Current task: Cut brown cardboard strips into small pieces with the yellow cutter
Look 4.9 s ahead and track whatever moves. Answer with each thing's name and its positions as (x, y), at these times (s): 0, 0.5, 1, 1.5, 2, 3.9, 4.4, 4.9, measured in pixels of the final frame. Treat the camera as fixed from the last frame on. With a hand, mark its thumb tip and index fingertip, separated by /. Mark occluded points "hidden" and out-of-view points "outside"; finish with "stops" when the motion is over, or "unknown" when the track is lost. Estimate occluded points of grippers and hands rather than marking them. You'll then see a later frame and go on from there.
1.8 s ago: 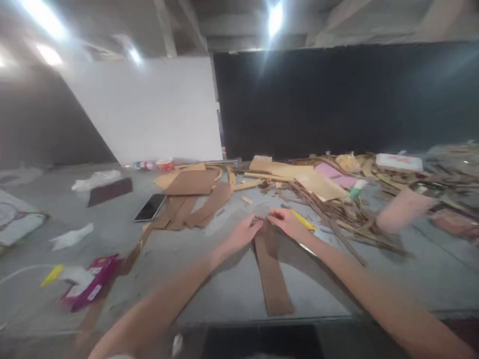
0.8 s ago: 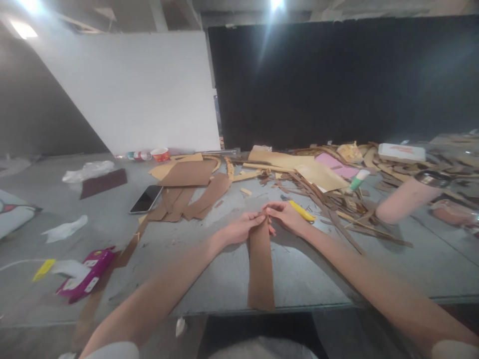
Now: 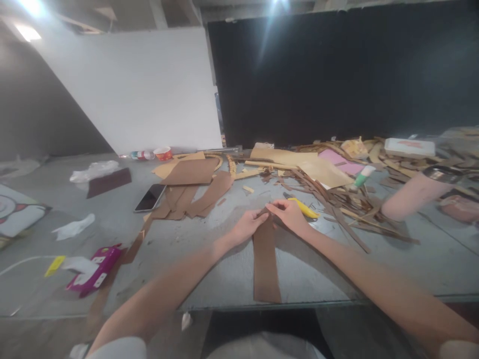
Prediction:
brown cardboard strip: (265, 259) (265, 259) (268, 258) (269, 252) (276, 251) (279, 229) (275, 211) (263, 208)
left hand: (271, 214)/(276, 220) (271, 215)/(275, 222) (271, 213)/(275, 219) (268, 210)/(274, 218) (267, 211)/(270, 216) (260, 204)/(259, 215) (254, 205)/(251, 207) unknown
right hand: (266, 205)/(271, 215) (266, 206)/(270, 215) (267, 206)/(270, 215) (270, 203)/(272, 211) (271, 202)/(271, 209) (267, 211)/(276, 217) (277, 205)/(276, 209) (269, 208)/(264, 199)

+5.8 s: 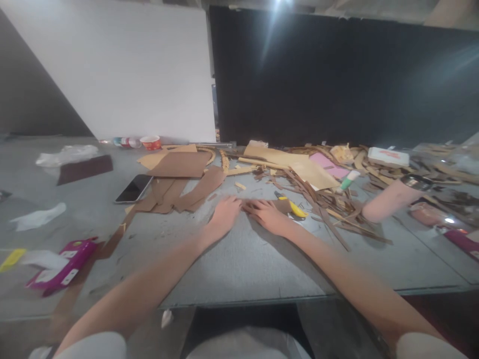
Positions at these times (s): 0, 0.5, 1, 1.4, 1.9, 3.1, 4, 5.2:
brown cardboard strip: (256, 205) (256, 201) (253, 200) (251, 200) (253, 196) (256, 196) (257, 197) (253, 208)
yellow cutter: (293, 207) (293, 207) (295, 190) (277, 193) (250, 200) (246, 203) (247, 206) (259, 201)
right hand: (250, 216)/(240, 208) (284, 197)/(286, 188) (296, 195)/(293, 181) (280, 199)/(273, 189) (257, 216)/(250, 202) (251, 216)/(247, 201) (252, 214)/(249, 199) (266, 209)/(258, 195)

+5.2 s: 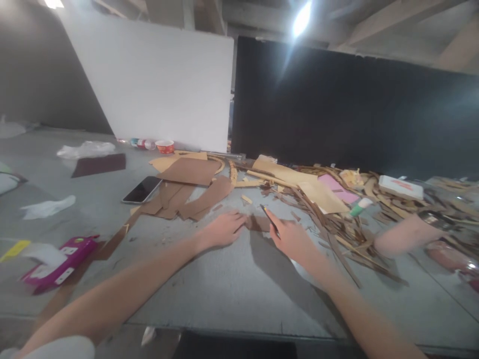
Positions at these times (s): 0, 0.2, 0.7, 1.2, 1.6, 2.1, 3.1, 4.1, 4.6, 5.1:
brown cardboard strip: (259, 223) (260, 229) (259, 230) (262, 236) (262, 236) (268, 237) (269, 236) (270, 234) (276, 235) (279, 235)
yellow cutter: (269, 218) (266, 212) (263, 214) (264, 214) (264, 216) (263, 216) (263, 215) (273, 208) (278, 211) (278, 211)
left hand: (243, 227)/(247, 224) (247, 231)/(247, 228) (247, 234)/(247, 231) (249, 239)/(249, 237) (247, 232)/(250, 234) (238, 230)/(245, 234) (228, 219)/(236, 221) (231, 235)/(254, 236) stops
right hand: (273, 227)/(266, 210) (270, 223)/(264, 206) (264, 221)/(263, 210) (265, 221)/(265, 213) (264, 223)/(265, 213) (260, 227)/(264, 213) (260, 227)/(264, 215) (271, 224)/(268, 220) (257, 242)/(255, 238) (257, 236)/(257, 238)

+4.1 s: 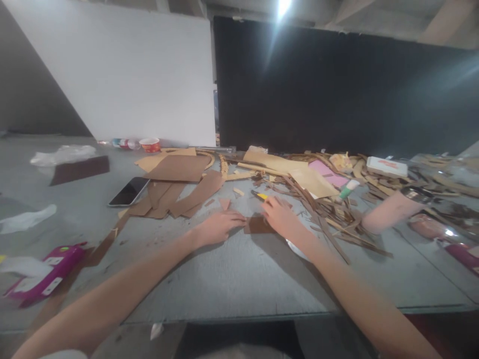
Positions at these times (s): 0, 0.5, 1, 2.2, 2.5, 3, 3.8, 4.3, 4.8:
brown cardboard strip: (263, 224) (269, 224) (272, 224) (274, 217) stops
left hand: (225, 229)/(248, 228) (224, 226)/(246, 225) (223, 227)/(248, 224) (228, 225)/(252, 220) (229, 226)/(253, 220) (227, 226)/(251, 219) (231, 226)/(251, 217) stops
right hand: (263, 214)/(261, 211) (251, 234)/(249, 230) (250, 227)/(250, 230) (258, 216)/(259, 221) stops

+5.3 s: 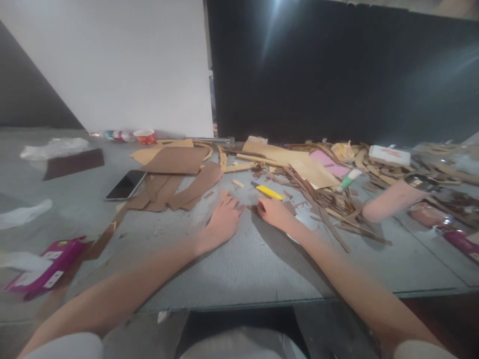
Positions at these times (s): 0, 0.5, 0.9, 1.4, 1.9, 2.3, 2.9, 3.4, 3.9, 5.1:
brown cardboard strip: (275, 207) (274, 208) (274, 210) (274, 210) (274, 211) (256, 209) (258, 206) (252, 195) stops
yellow cutter: (269, 192) (269, 192) (269, 192) (269, 192) (269, 192) (266, 192) (270, 190) (255, 204) (248, 209) (246, 205)
left hand: (234, 215)/(243, 211) (238, 217)/(251, 211) (240, 223)/(252, 216) (242, 224)/(252, 217) (245, 228)/(255, 218) (238, 224)/(244, 219) (237, 224)/(251, 216) (237, 212)/(244, 204) (233, 210)/(242, 203) (234, 209)/(245, 203)
right hand: (260, 207)/(260, 210) (259, 208)/(260, 210) (259, 209)/(258, 205) (259, 221)/(255, 213) (265, 225)/(269, 230) (270, 201)/(268, 195) (276, 196)/(271, 184) (260, 214)/(257, 199) (253, 220)/(248, 203) (250, 212)/(246, 197)

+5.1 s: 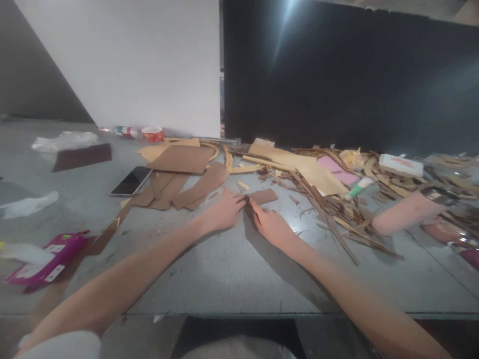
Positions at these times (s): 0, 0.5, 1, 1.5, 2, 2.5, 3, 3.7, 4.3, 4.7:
brown cardboard strip: (260, 197) (261, 198) (262, 198) (260, 198) (260, 201) (260, 211) (259, 209) (262, 209) (269, 208) (269, 208)
yellow cutter: (251, 207) (253, 207) (256, 211) (261, 217) (277, 201) (273, 200) (268, 201) (264, 194) (258, 209) (251, 216)
left hand: (239, 211)/(250, 205) (239, 212)/(250, 207) (240, 211)/(249, 206) (239, 212)/(246, 210) (238, 212)/(248, 211) (238, 218)/(250, 215) (240, 220)/(252, 214) (232, 217)/(246, 221) (235, 216)/(245, 211) (234, 217)/(244, 211)
right hand: (255, 215)/(251, 199) (257, 213)/(252, 200) (260, 218)/(253, 204) (265, 226)/(257, 211) (277, 206)/(270, 193) (274, 203)/(271, 192) (268, 205)/(266, 192) (267, 201)/(263, 188) (261, 216)/(256, 200) (255, 229)/(250, 210)

